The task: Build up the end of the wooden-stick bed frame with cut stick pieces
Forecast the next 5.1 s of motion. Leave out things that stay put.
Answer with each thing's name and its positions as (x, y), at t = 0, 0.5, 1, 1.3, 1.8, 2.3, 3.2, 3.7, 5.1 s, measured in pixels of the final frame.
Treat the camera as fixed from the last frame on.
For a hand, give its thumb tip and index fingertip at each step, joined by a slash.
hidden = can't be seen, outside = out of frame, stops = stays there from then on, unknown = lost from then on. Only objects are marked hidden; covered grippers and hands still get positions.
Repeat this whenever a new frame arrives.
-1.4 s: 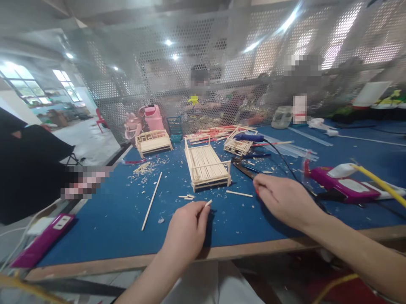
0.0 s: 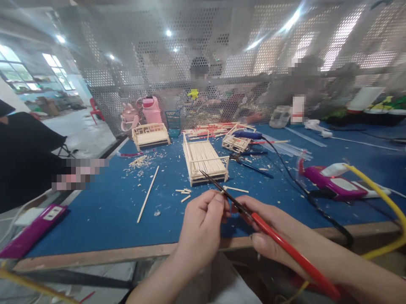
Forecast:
red and yellow handled scissors: (249, 214) (248, 214) (249, 215) (248, 213) (280, 197) (253, 174) (259, 180) stops
short cut wooden stick piece: (221, 193) (222, 196) (225, 195) (222, 201) (227, 215) (200, 196) (199, 197) (204, 175) (197, 168)
left hand: (221, 195)/(227, 214) (220, 197)/(227, 217) (220, 197)/(225, 220) (218, 199)/(223, 223) (226, 216)/(233, 234) (208, 202)/(206, 199) (162, 176)/(167, 174) (172, 150)/(172, 146) (188, 170)/(180, 148)
right hand: (244, 240)/(226, 218) (234, 232)/(233, 217) (232, 225)/(242, 226) (234, 216)/(255, 225) (271, 199)/(292, 209) (250, 184)/(250, 184) (203, 196)/(197, 195) (206, 177)/(202, 180) (198, 169)/(194, 173)

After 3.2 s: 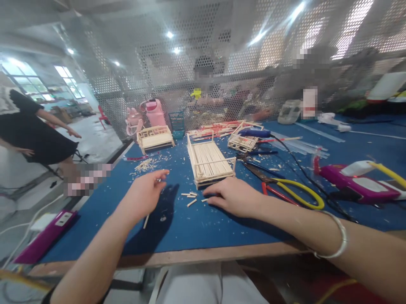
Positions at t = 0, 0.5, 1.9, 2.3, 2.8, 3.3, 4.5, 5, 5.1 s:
blue hot glue gun: (256, 133) (256, 133) (256, 133) (256, 133) (256, 133) (256, 133) (256, 133) (249, 132) (248, 130)
short cut wooden stick piece: (206, 200) (210, 177) (203, 169) (201, 172) (201, 174) (200, 174) (223, 195) stops
left hand: (167, 179)/(172, 177) (176, 152)/(176, 148) (193, 172)/(184, 149) (202, 177)/(186, 150) (202, 176)/(187, 149) (197, 176)/(187, 150) (187, 174)/(189, 164) (188, 173)/(189, 168) (189, 176)/(192, 171)
right hand: (209, 200)/(204, 197) (213, 179)/(208, 182) (204, 171)/(200, 175) (202, 170)/(196, 175) (203, 171)/(198, 177) (202, 172)/(199, 178) (264, 136)/(264, 124) (248, 138)/(246, 132) (246, 138)/(246, 132)

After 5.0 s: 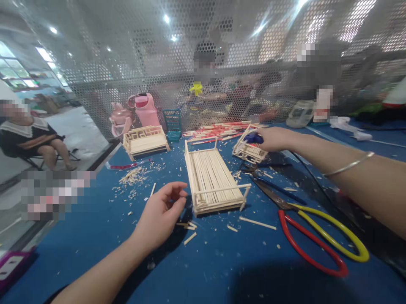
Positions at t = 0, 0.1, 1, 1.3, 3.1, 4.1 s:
blue hot glue gun: (259, 139) (258, 137) (269, 225) (261, 215) hidden (266, 158)
left hand: (186, 198)/(187, 189) (188, 202)/(191, 193) (199, 214)/(199, 205) (200, 214)/(200, 205) (199, 212)/(199, 205) (201, 212)/(200, 201)
right hand: (257, 146)/(254, 137) (255, 145)/(254, 138) (276, 232)/(293, 268) (266, 223)/(287, 260) unknown

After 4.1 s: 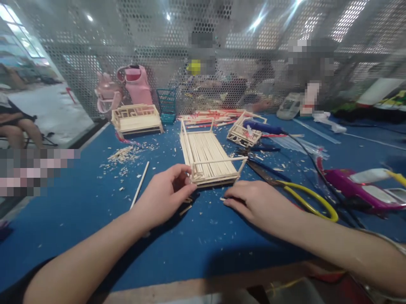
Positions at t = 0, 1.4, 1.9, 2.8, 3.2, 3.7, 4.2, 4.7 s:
short cut wooden stick piece: (223, 199) (212, 200) (213, 172) (208, 169) (218, 150) (208, 151) (199, 165) (204, 163)
left hand: (195, 185)/(194, 177) (209, 202)/(200, 226) (180, 176)/(187, 168) (201, 165)/(202, 171) (200, 166)/(199, 169) (199, 167)/(198, 170) (199, 164)/(201, 168) (202, 178)/(194, 166)
right hand: (227, 202)/(226, 207) (216, 203)/(211, 210) (213, 171)/(214, 182) (207, 168)/(205, 181) (221, 143)/(220, 151) (210, 150)/(212, 155) (200, 173)/(205, 174) (207, 166)/(210, 167)

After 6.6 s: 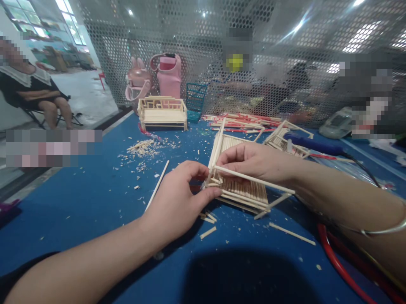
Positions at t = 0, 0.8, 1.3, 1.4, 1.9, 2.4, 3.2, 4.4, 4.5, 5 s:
left hand: (219, 188)/(214, 179) (218, 185)/(215, 181) (218, 185)/(215, 181) (218, 185)/(215, 182) (219, 185)/(216, 182) (220, 184)/(219, 182) (222, 189)/(220, 185) (226, 185)/(229, 182) stops

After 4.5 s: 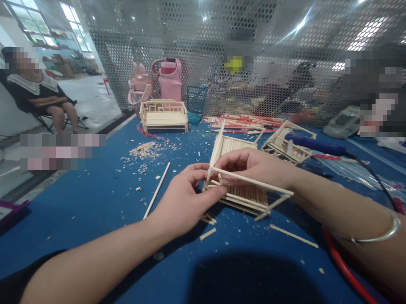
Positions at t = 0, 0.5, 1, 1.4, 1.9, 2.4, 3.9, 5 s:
left hand: (225, 188)/(229, 183) (225, 187)/(230, 185) (223, 187)/(224, 184) (223, 185)/(226, 184) (223, 188)/(226, 183) (223, 189)/(225, 183) (211, 198)/(213, 175) (222, 195)/(221, 178)
right hand: (219, 183)/(213, 177) (219, 179)/(218, 178) (220, 177)/(213, 173) (221, 179)/(216, 174) (220, 180)/(220, 180) (220, 181)/(220, 180) (248, 219)/(255, 167) (228, 170)/(231, 163)

